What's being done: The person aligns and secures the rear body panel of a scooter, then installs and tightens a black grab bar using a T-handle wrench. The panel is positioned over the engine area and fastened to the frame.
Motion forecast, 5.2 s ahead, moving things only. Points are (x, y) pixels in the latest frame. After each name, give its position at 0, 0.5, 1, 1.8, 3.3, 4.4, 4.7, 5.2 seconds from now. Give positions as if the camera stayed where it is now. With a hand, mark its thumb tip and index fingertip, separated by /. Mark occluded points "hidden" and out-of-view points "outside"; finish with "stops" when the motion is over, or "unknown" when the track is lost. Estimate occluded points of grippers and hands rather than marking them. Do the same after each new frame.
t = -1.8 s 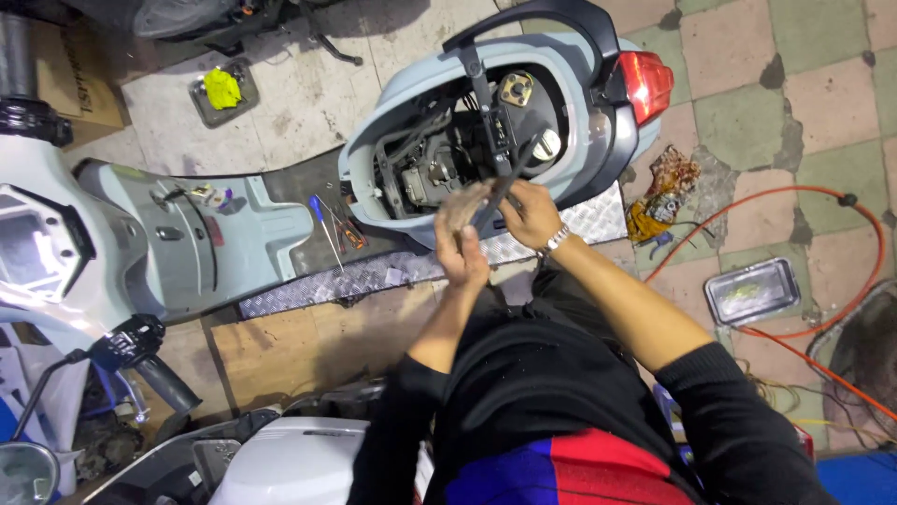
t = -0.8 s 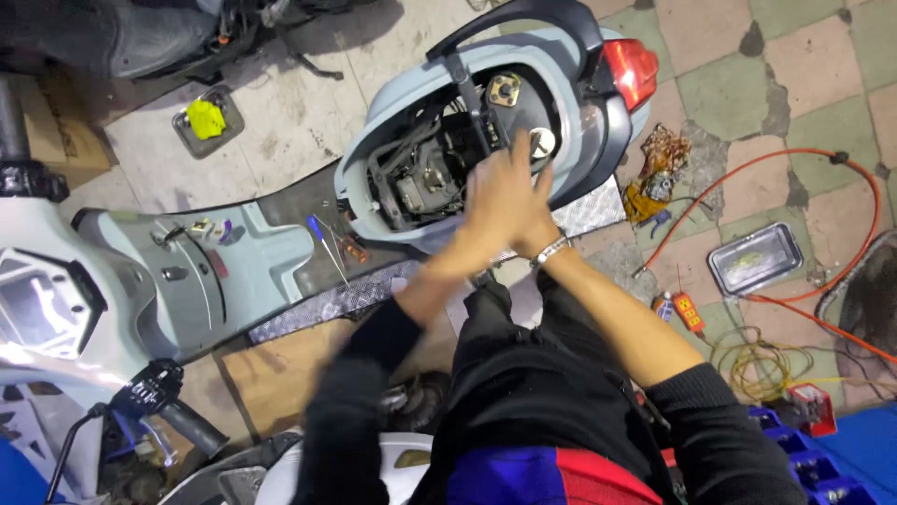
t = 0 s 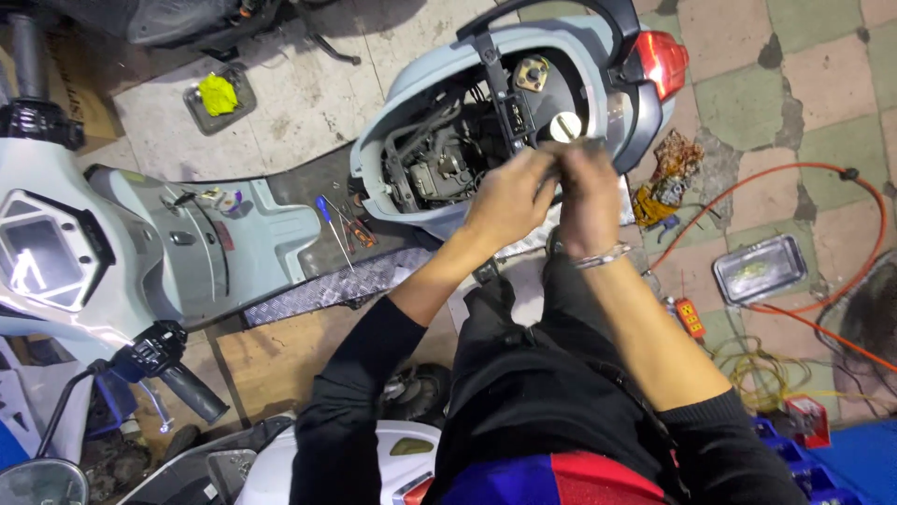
black T-handle wrench: (563, 149) (571, 166) (853, 56) (766, 32) outside outside outside outside
left hand: (550, 186)/(557, 162) (555, 184)/(548, 155) (696, 102)/(701, 99) (676, 62)/(676, 65) (696, 26)/(701, 36) (706, 15)/(708, 27) (696, 18)/(697, 25) (695, 33)/(691, 26)
right hand: (570, 148)/(573, 153) (567, 194)/(579, 225) outside (833, 10)/(819, 4) outside outside outside outside

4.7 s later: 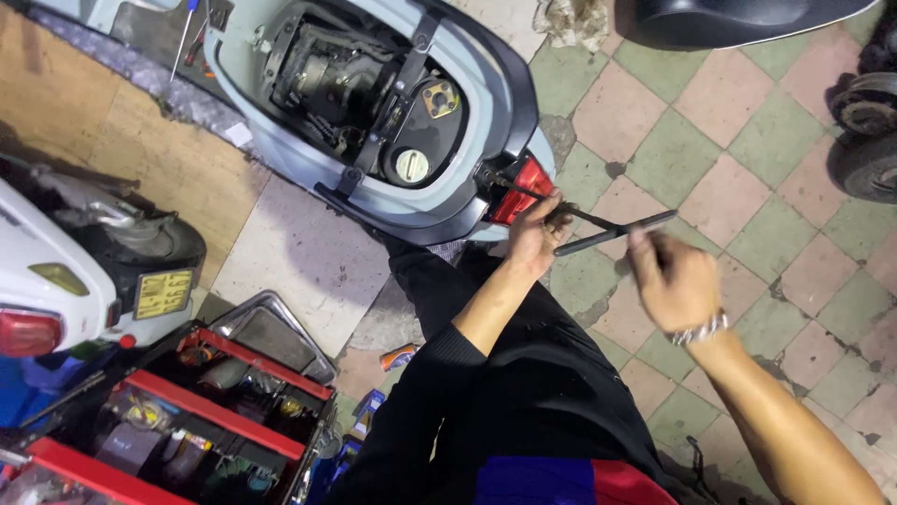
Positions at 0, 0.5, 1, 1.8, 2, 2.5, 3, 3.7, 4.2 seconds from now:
black T-handle wrench: (598, 222) (593, 225) (592, 220) (585, 210) (586, 209) (582, 213) (579, 218) (581, 214) (577, 209)
left hand: (557, 191)/(556, 198) (554, 201)/(561, 193) (552, 187)/(553, 197) (546, 186)/(546, 187) (543, 179)/(546, 187) (541, 185)/(542, 187) stops
right hand: (626, 233)/(635, 262) (600, 256)/(632, 213) (620, 208)/(632, 251) (611, 192)/(615, 249) (606, 239)/(618, 197) (612, 231)/(627, 223) (594, 207)/(604, 255) (610, 240)/(606, 219) (604, 236)/(609, 209)

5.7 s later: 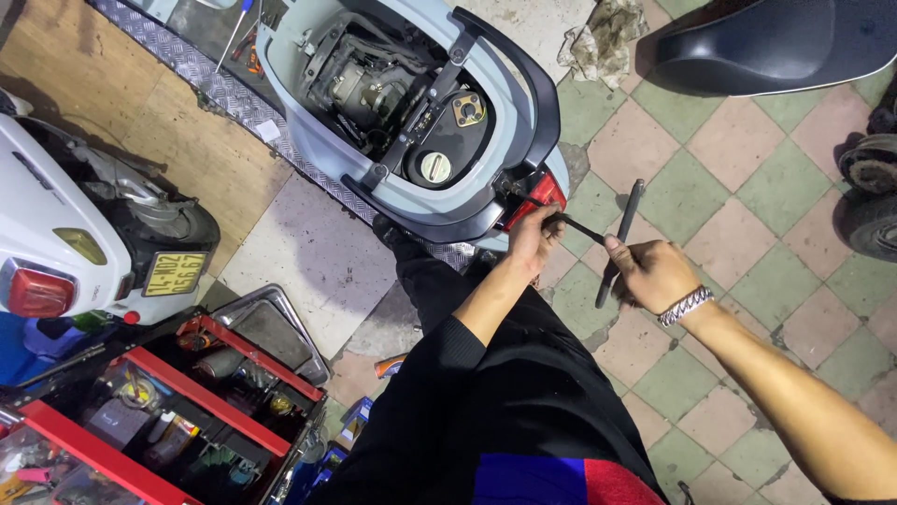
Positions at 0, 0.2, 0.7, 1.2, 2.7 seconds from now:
black T-handle wrench: (587, 231) (587, 233) (589, 229) (584, 229) (555, 228)
left hand: (554, 206)/(555, 208) (554, 205)/(554, 208) (553, 203)/(553, 204) (551, 203)/(551, 203) (535, 207)/(536, 210)
right hand: (606, 242)/(620, 292) (624, 246)/(602, 218) (622, 247)/(620, 209) (607, 262)/(619, 222) (552, 243)/(574, 261)

